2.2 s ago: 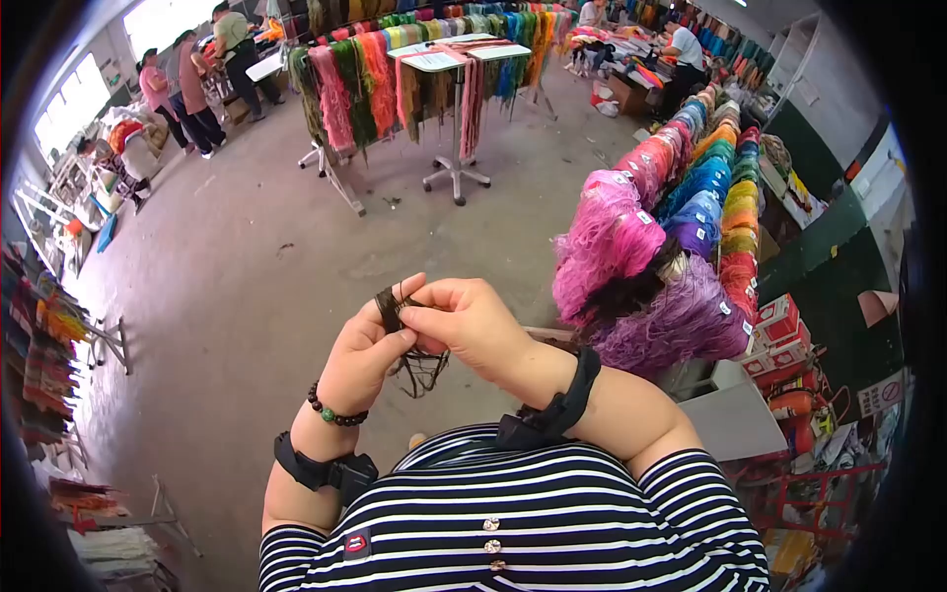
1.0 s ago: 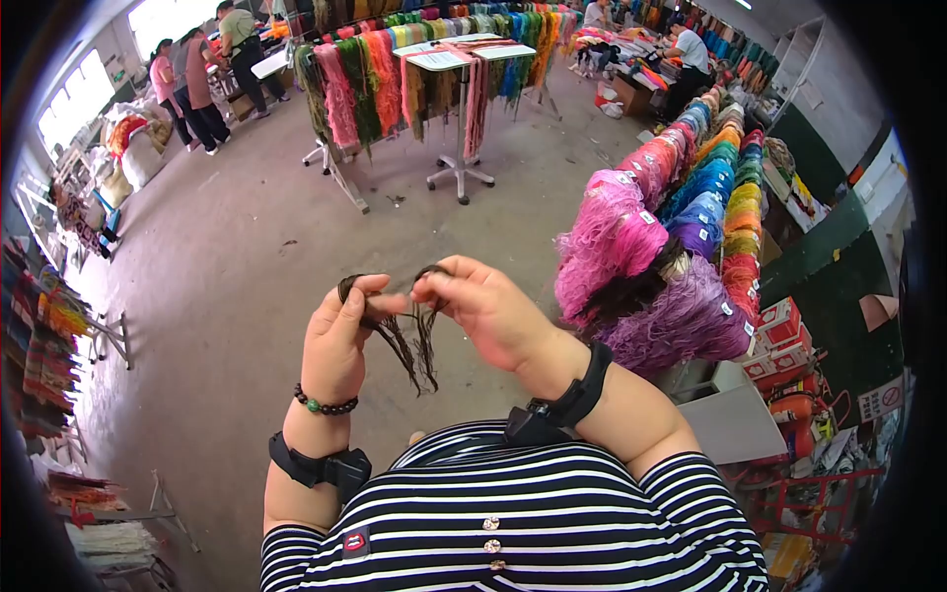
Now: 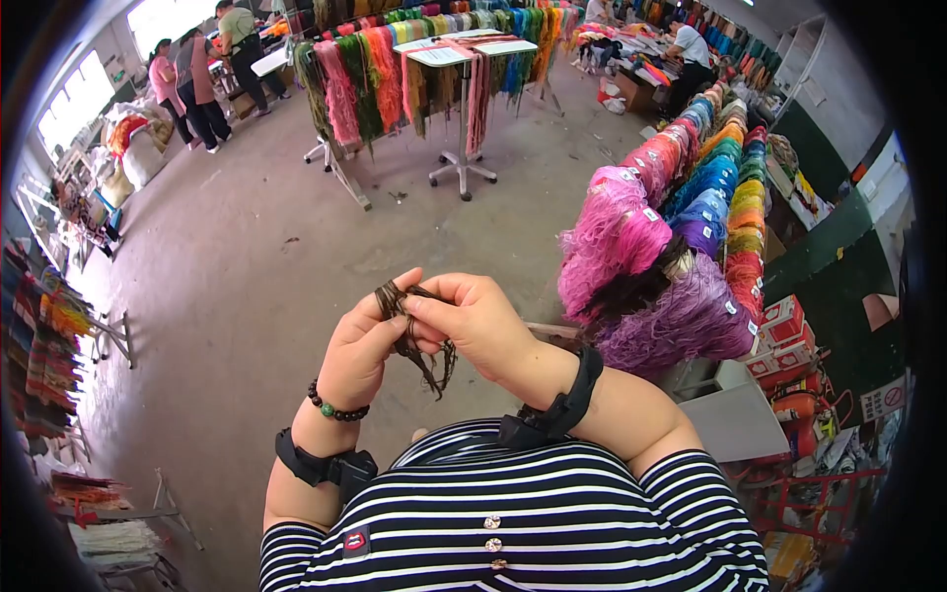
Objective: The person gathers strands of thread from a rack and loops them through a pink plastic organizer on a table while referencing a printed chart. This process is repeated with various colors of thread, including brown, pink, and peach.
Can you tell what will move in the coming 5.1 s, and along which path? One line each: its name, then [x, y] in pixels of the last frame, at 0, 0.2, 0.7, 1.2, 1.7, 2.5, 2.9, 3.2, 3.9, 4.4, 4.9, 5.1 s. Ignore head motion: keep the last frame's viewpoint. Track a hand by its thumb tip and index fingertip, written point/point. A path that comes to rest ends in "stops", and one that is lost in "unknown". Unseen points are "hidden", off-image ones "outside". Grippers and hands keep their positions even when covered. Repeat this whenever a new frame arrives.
dark brown thread bundle: [405, 323] [407, 321] [420, 316] [419, 331] [418, 330] [420, 319] [418, 315] [424, 299] [727, 226] [353, 290] [335, 309] [381, 306]
left hand: [401, 319]/[417, 275] [410, 318]/[420, 278] [372, 311]/[391, 277] [410, 330]/[420, 280] [407, 330]/[421, 280] [405, 318]/[423, 276] [400, 290]/[428, 277] [349, 286]/[375, 280] [172, 435]/[177, 434] [253, 319]/[270, 308] [329, 298]/[343, 311] [351, 281]/[365, 296]
right hand: [412, 301]/[403, 309] [407, 312]/[402, 317] [440, 269]/[430, 279] [407, 316]/[406, 327] [412, 312]/[407, 323] [413, 302]/[412, 314] [414, 301]/[416, 311] [449, 266]/[442, 272] [761, 199]/[761, 207] [356, 301]/[361, 296] [342, 299]/[346, 294] [421, 300]/[423, 307]

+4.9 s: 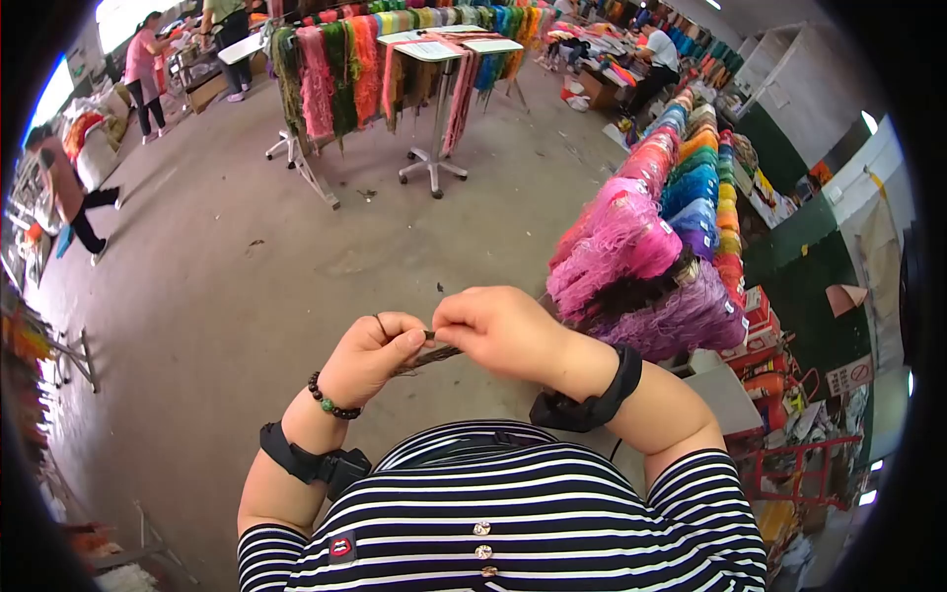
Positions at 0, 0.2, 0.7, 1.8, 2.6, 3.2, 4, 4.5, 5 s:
dark brown thread bundle: [431, 340] [499, 336] [641, 394] [664, 336] [543, 236] [447, 51] [461, 23] [482, 15] [445, 32]
left hand: [420, 328]/[432, 341] [438, 305]/[445, 320] [671, 298]/[650, 312] [703, 256]/[699, 245] [500, 188]/[519, 189] [396, 142]/[398, 148] [457, 22]/[462, 30] [457, 31]/[460, 34] [433, 30]/[435, 34]
right hand: [447, 330]/[446, 324] [545, 327]/[542, 333] [648, 392]/[643, 396] [674, 348]/[672, 345] [539, 215]/[539, 222] outside [464, 17]/[466, 19] [497, 2]/[494, 4] [447, 30]/[448, 34]

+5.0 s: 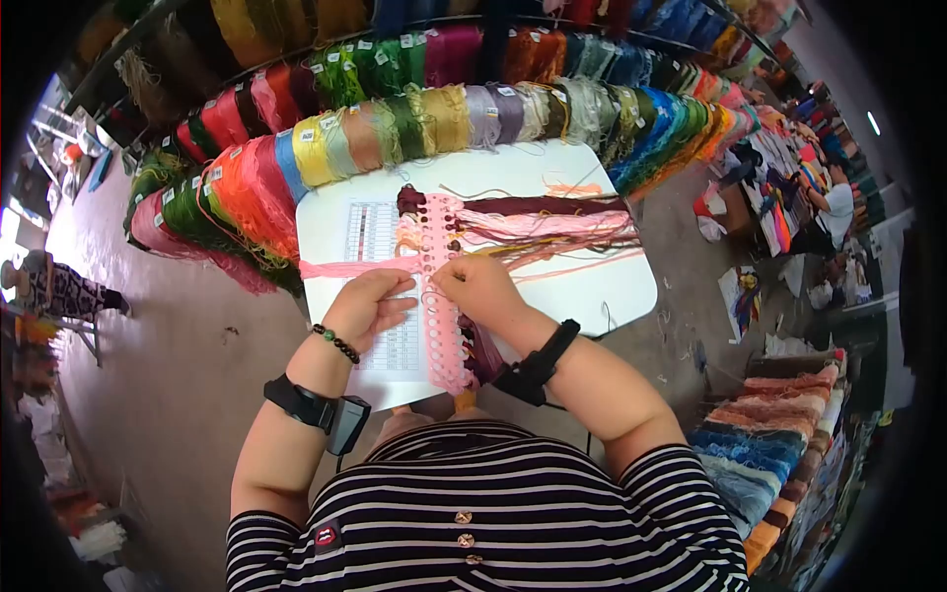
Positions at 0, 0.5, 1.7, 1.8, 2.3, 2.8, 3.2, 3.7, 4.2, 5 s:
dark brown thread bundle: [436, 278] [436, 273] [408, 280] [410, 280] [407, 275] [406, 279] [440, 280] [421, 274] [335, 277] [177, 259]
pink plastic thread organizer: [442, 292] [447, 286] [435, 289] [436, 289] [434, 290] [435, 293] [443, 292] [452, 270] [431, 272] [358, 253]
left hand: [394, 275]/[406, 277] [426, 276]/[421, 263] [376, 270]/[369, 258] [383, 269]/[373, 260] [378, 261]/[376, 245] [378, 270]/[382, 245] [429, 294]/[437, 251] [400, 280]/[396, 224] [232, 271]/[234, 256] [109, 206]/[121, 168]
right hand: [442, 277]/[446, 286] [441, 265]/[442, 287] [428, 296]/[440, 271] [429, 296]/[441, 272] [432, 291]/[442, 272] [435, 289]/[443, 273] [452, 262]/[446, 270] [451, 272]/[449, 283] [463, 268]/[460, 279] [350, 292]/[326, 289]

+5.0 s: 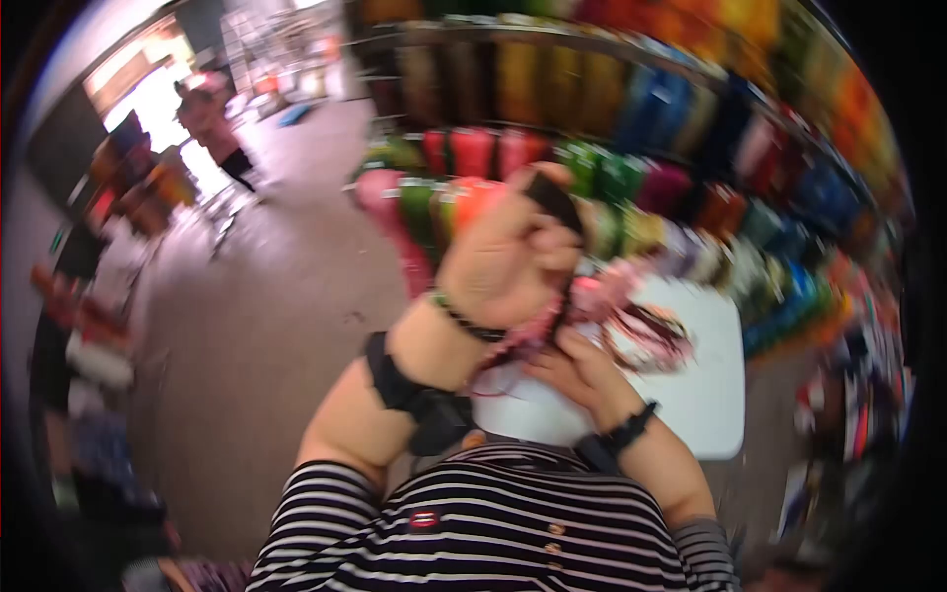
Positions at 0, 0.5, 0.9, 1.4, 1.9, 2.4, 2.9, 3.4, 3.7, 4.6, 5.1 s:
dark brown thread bundle: [562, 244] [523, 257] [507, 340] [521, 336] [534, 341] [516, 379] [516, 402] [523, 373] [510, 358] [490, 312] [488, 303]
pink plastic thread organizer: [570, 308] [516, 359] [591, 346] [606, 358] [588, 363] [562, 372] [569, 378] [603, 362] [605, 349] [630, 337] [673, 326]
left hand: [532, 184]/[546, 171] [429, 228]/[446, 226] [417, 354]/[416, 332] [417, 343]/[427, 353] [447, 325]/[462, 344] [416, 413]/[429, 400] [432, 428]/[439, 420] [441, 383]/[450, 383] [451, 366]/[458, 363] [395, 252]/[422, 233] [345, 262]/[352, 255]
right hand: [559, 330]/[535, 320] [530, 342]/[509, 337] [608, 342]/[597, 326] [627, 351]/[615, 342] [591, 386]/[591, 341] [574, 398]/[567, 353] [579, 404]/[572, 362] [609, 383]/[606, 348] [617, 375]/[616, 344] [648, 370]/[671, 309] [674, 352]/[696, 309]

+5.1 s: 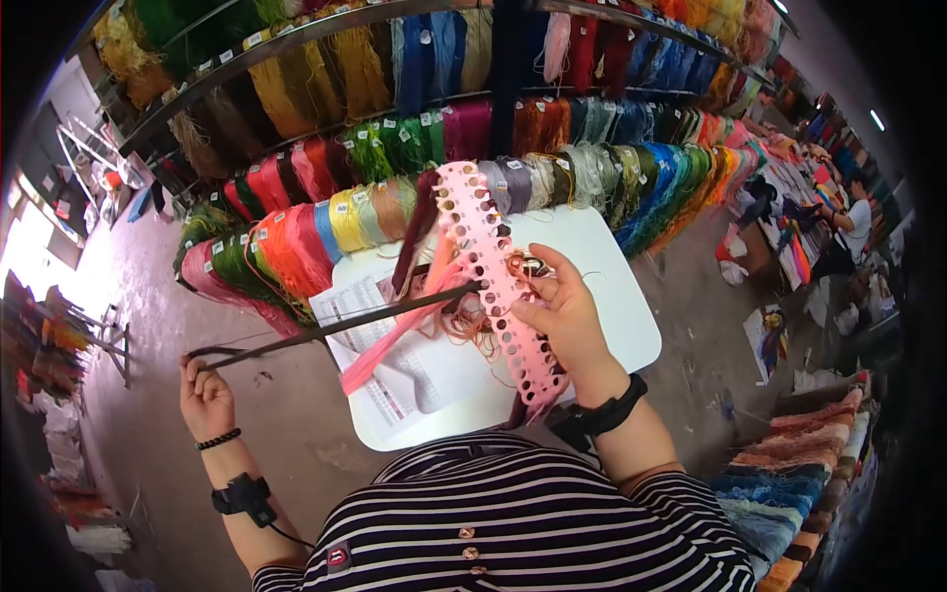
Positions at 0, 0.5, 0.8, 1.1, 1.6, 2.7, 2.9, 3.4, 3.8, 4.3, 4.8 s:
dark brown thread bundle: [337, 326] [388, 343] [401, 335] [389, 314] [361, 269] [408, 275] [408, 275] [408, 275] [408, 275] [408, 275] [495, 235]
pink plastic thread organizer: [497, 286] [480, 293] [437, 311] [480, 297] [480, 283] [488, 323] [486, 322] [488, 331] [488, 331] [496, 327] [668, 205]
left hand: [184, 364]/[183, 357] [268, 397]/[261, 387] [396, 357]/[393, 316] [336, 341]/[342, 323] [314, 345]/[291, 321] [349, 378]/[344, 373] stops
right hand: [507, 315]/[519, 254] [497, 321]/[504, 263] [465, 342]/[465, 280] [502, 320]/[505, 264] [489, 299]/[497, 256] [495, 325]/[504, 295] [493, 324]/[502, 297] [499, 324]/[497, 318] [498, 327]/[502, 318] [495, 335]/[506, 317] [675, 204]/[666, 199]

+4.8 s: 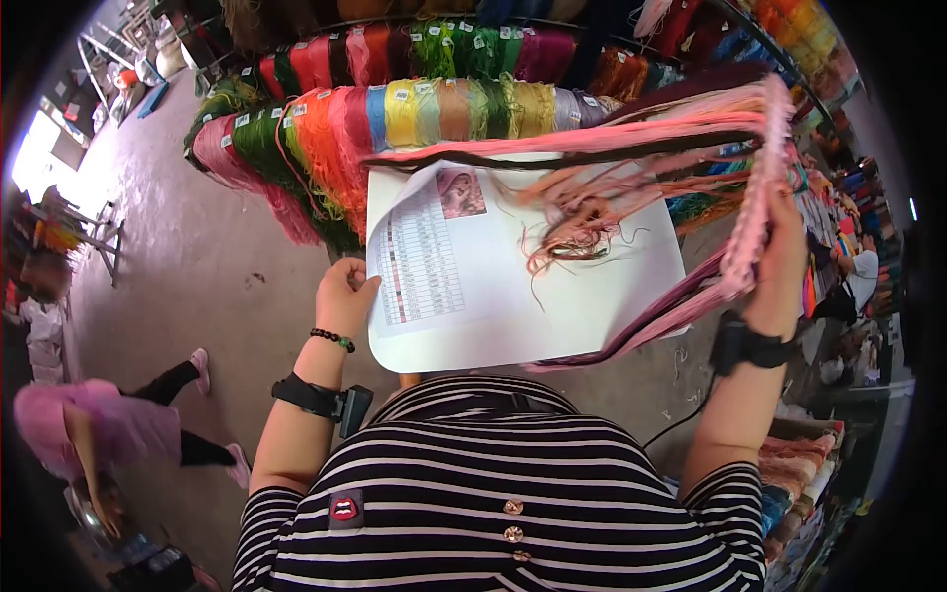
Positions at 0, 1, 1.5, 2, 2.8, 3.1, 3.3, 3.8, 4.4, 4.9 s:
dark brown thread bundle: [584, 157] [614, 246] [625, 278] hidden hidden hidden hidden hidden hidden hidden
pink plastic thread organizer: [762, 185] [504, 235] [510, 281] [510, 281] [510, 281] [510, 281] [510, 281] hidden hidden hidden
printed paper chart: [432, 252] [479, 269] hidden hidden hidden hidden hidden hidden hidden hidden
left hand: [375, 281]/[366, 272] [399, 260]/[401, 225] unknown
right hand: [770, 186]/[759, 179] [520, 266]/[530, 248] unknown

